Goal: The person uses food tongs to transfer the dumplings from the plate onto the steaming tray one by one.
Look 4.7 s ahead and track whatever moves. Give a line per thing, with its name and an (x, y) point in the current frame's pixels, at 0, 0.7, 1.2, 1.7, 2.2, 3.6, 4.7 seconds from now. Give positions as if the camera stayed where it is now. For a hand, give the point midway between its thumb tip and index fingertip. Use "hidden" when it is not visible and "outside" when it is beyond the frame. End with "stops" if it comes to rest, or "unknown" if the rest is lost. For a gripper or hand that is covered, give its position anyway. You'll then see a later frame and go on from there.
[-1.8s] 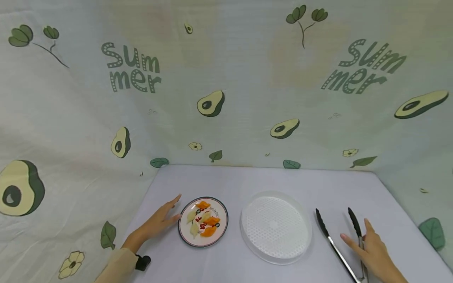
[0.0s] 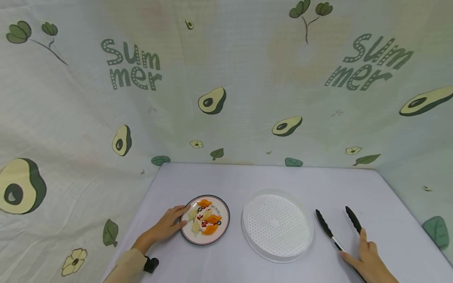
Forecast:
metal tongs with black tips: (348, 244) (354, 229) (324, 219) (283, 224) (250, 236) (236, 235) (238, 229)
right hand: (360, 245) (362, 228) (328, 219) (284, 224) (253, 238) (233, 240) (238, 233)

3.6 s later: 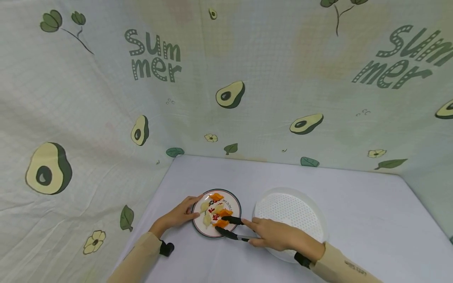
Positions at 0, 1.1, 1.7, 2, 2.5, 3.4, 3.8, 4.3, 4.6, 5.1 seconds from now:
metal tongs with black tips: (248, 232) (251, 227) (280, 215) (298, 210) (311, 212) (314, 213) (313, 210) (300, 208) (286, 208) (268, 213)
orange dumpling: (222, 223) (222, 216) (249, 199) (267, 194) (283, 197) (289, 199) stops
right hand: (246, 237) (251, 230) (280, 216) (298, 212) (313, 216) (316, 215) (316, 212) (302, 209) (287, 209) (268, 216)

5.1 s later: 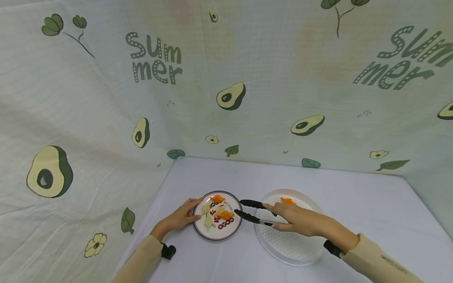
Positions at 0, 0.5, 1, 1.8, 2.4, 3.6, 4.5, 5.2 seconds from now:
metal tongs with black tips: (269, 215) (258, 218) (254, 219) (255, 218) (262, 215) (302, 218) (308, 218) (299, 211)
orange dumpling: (226, 215) (226, 215) (226, 215) (226, 214) (231, 208) (274, 206) stops
right hand: (270, 218) (259, 223) (255, 224) (255, 224) (263, 219) (306, 223) (312, 223) (302, 215)

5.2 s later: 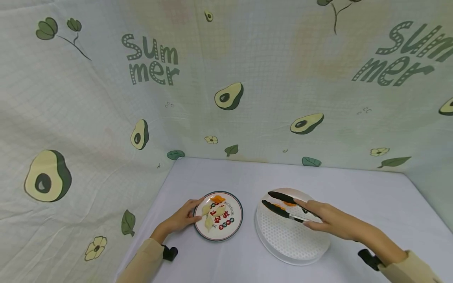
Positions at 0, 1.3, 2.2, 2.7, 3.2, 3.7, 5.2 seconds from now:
metal tongs with black tips: (299, 211) (252, 209) (246, 209) (246, 210) (246, 209) (246, 210) (257, 205)
pale white dumpling: (220, 211) (220, 211) (220, 211) (222, 209) (223, 209) (223, 209) (229, 203)
right hand: (302, 214) (255, 212) (248, 213) (248, 213) (248, 214) (248, 215) (261, 210)

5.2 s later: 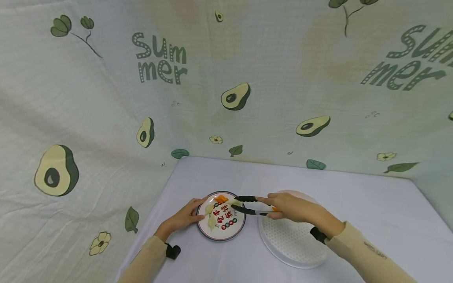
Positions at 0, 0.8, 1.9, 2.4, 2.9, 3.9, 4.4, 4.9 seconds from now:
metal tongs with black tips: (261, 206) (302, 212) (331, 226) (332, 226) (331, 226) (303, 220) (267, 237) (241, 242)
pale white dumpling: (233, 203) (269, 203) (298, 216) stops
right hand: (265, 211) (306, 217) (336, 233) (339, 233) (338, 232) (306, 224) (270, 239) (241, 247)

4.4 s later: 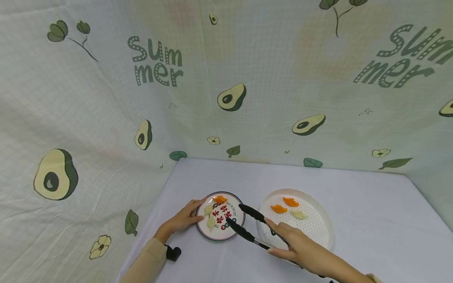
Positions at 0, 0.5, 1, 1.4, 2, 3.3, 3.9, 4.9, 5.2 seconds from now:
metal tongs with black tips: (265, 234) (239, 240) (230, 242) (227, 242) (226, 241) (258, 228) (284, 232) (296, 237) (296, 237)
pale white dumpling: (211, 222) (211, 222) (211, 222) (211, 222) (211, 220) (235, 205) (260, 208) (270, 216) (271, 216)
right hand: (268, 237) (240, 245) (230, 246) (226, 245) (225, 247) (257, 232) (284, 234) (298, 241) (299, 242)

